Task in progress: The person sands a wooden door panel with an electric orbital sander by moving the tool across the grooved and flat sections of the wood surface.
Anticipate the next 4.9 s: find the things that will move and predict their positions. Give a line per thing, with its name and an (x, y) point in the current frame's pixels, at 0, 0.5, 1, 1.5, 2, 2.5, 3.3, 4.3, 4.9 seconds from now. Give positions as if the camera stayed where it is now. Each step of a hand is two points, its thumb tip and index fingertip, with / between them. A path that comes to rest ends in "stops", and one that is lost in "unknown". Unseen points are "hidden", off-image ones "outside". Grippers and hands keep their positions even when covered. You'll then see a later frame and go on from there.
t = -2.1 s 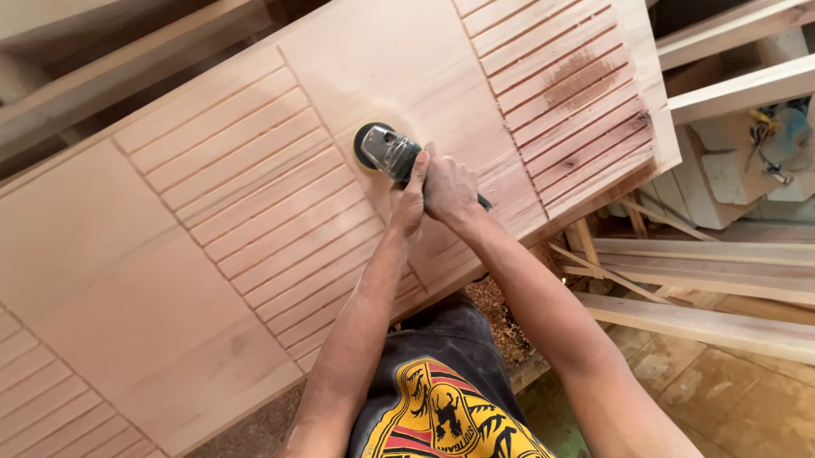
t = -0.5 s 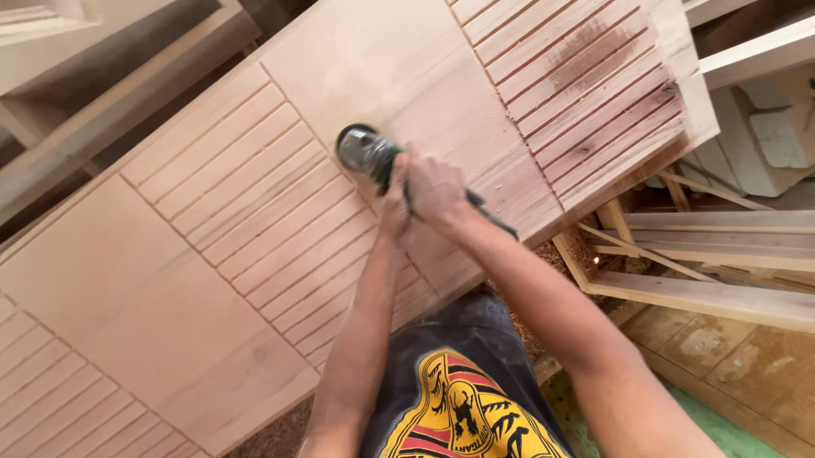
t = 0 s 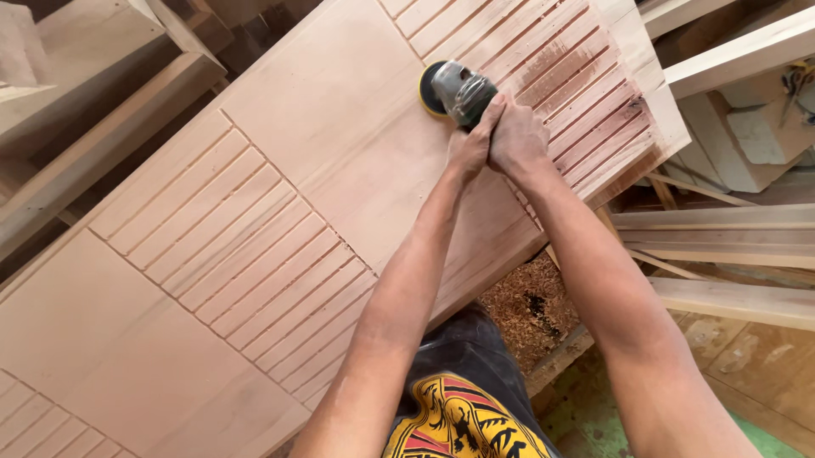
electric sander with yellow-edged disc: (467, 98) (343, 178) (480, 108) (360, 212) (247, 310) (281, 303) (439, 183) (296, 306) (307, 315)
left hand: (495, 103)/(497, 110) (366, 177)/(386, 174) (508, 115)/(508, 116) (386, 217)/(397, 205) (266, 311)/(288, 285) (300, 302)/(316, 276) (469, 190)/(473, 180) (315, 319)/(337, 296) (326, 321)/(346, 298)
right hand: (486, 124)/(498, 112) (378, 180)/(383, 175) (503, 128)/(512, 119) (386, 231)/(396, 209) (273, 323)/(279, 305) (302, 307)/(310, 293) (461, 205)/(475, 188) (325, 328)/(332, 319) (330, 323)/(337, 308)

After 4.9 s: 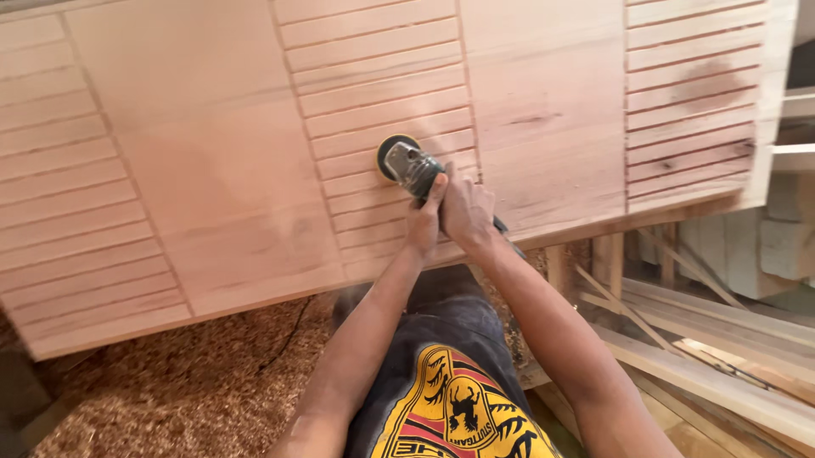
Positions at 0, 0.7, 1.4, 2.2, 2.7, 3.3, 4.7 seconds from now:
electric sander with yellow-edged disc: (418, 172) (584, 118) (536, 147) (369, 198) (475, 174) (601, 143) (365, 214)
left hand: (440, 180)/(450, 180) (617, 128)/(606, 136) (567, 158)/(560, 164) (388, 204)/(404, 194) (502, 185)/(504, 182) (639, 157)/(625, 161) (384, 222)/(398, 214)
right hand: (438, 186)/(449, 177) (593, 145)/(607, 140) (540, 175)/(553, 179) (397, 208)/(405, 197) (495, 199)/(508, 181) (610, 170)/(631, 158) (387, 226)/(397, 215)

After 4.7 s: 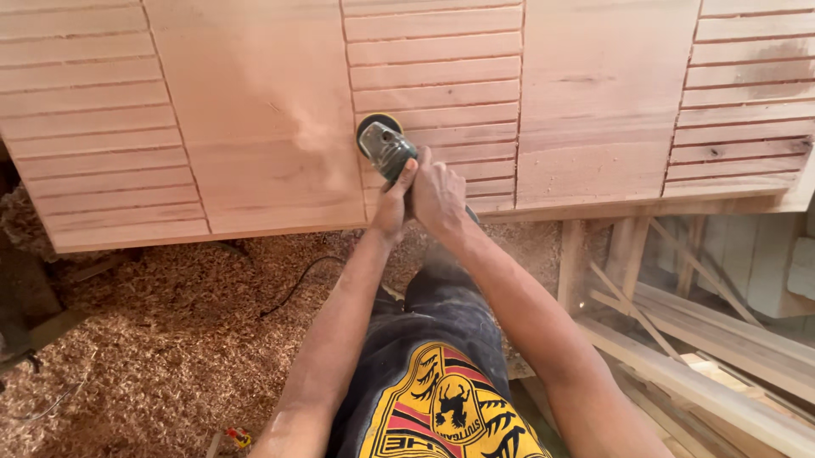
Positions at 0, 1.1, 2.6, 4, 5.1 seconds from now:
electric sander with yellow-edged disc: (392, 155) (567, 133) (514, 158) (539, 171) (539, 178)
left hand: (410, 165)/(424, 164) (595, 145)/(585, 148) (536, 169)/(535, 172) (561, 186)/(556, 188) (562, 197)/(557, 196)
right hand: (413, 171)/(423, 162) (582, 156)/(595, 148) (527, 178)/(540, 170) (551, 193)/(567, 185) (550, 203)/(567, 194)

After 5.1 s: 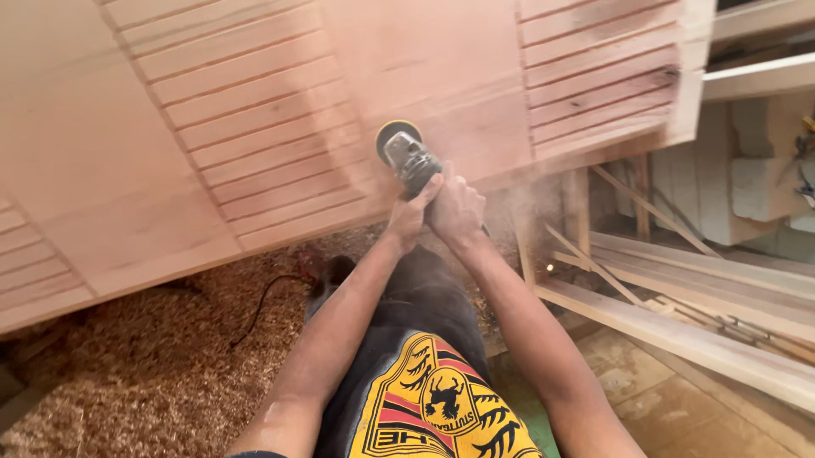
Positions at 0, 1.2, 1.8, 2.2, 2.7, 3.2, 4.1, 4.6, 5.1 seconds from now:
electric sander with yellow-edged disc: (414, 164) (313, 203) (437, 171) (532, 154) (489, 159) (343, 199) (334, 218) (486, 172) (540, 162)
left hand: (435, 180)/(440, 178) (329, 216)/(349, 208) (460, 187)/(465, 182) (558, 172)/(553, 176) (516, 178)/(511, 178) (359, 214)/(372, 207) (149, 267)/(189, 251) (145, 264)/(174, 256) (143, 257)/(172, 246)
right hand: (428, 188)/(444, 175) (329, 218)/(343, 209) (450, 194)/(466, 183) (541, 180)/(560, 168) (499, 184)/(514, 179) (363, 220)/(376, 201) (333, 246)/(360, 219) (482, 210)/(511, 180) (519, 203)/(565, 174)

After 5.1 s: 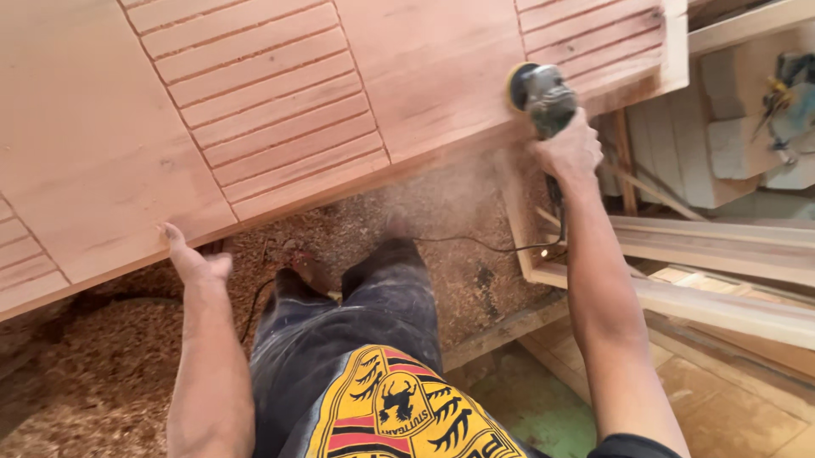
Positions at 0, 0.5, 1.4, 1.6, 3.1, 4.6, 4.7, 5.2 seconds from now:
electric sander with yellow-edged disc: (549, 103) (409, 137) (260, 186) (293, 179) (548, 108) (407, 139) (441, 125) (332, 167)
left hand: (159, 224)/(184, 220) (159, 211)/(185, 213) (149, 220)/(195, 201) (172, 201)/(200, 198) (181, 196)/(186, 217) (140, 192)/(167, 212) (137, 197)/(169, 217) (132, 213)/(163, 217)
right hand: (531, 146)/(573, 114) (419, 169)/(438, 139) (297, 209)/(294, 181) (323, 205)/(324, 174) (532, 139)/(566, 115) (421, 173)/(438, 144) (438, 161)/(465, 135) (348, 198)/(365, 163)

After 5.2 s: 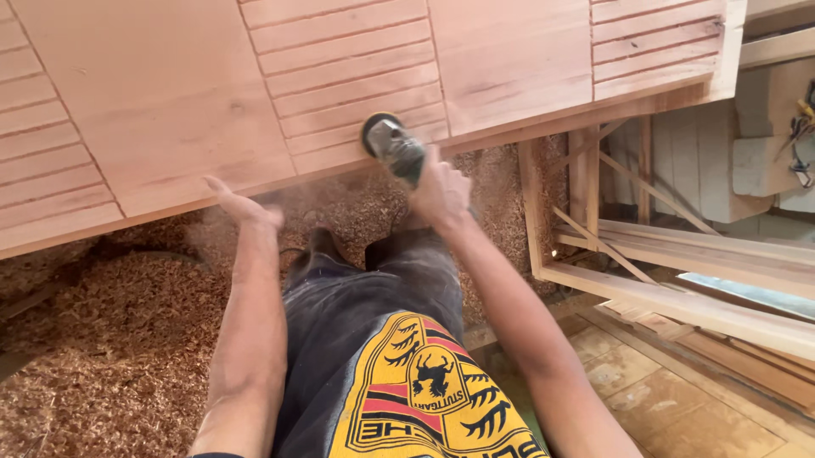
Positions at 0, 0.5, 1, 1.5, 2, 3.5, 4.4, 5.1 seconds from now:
electric sander with yellow-edged disc: (401, 153) (377, 155) (444, 149) (351, 173) (472, 148) (383, 144) (631, 80) outside
left hand: (200, 179)/(220, 188) (203, 184)/(239, 180) (209, 184)/(250, 180) (211, 191)/(252, 184) (215, 183)/(252, 177) (240, 180)/(266, 163) (329, 172)/(326, 201) (486, 43)/outside
right hand: (413, 185)/(434, 152) (393, 198)/(412, 160) (438, 188)/(464, 162) (359, 202)/(385, 172) (458, 182)/(490, 158) (405, 169)/(414, 146) (611, 98)/(621, 92) outside

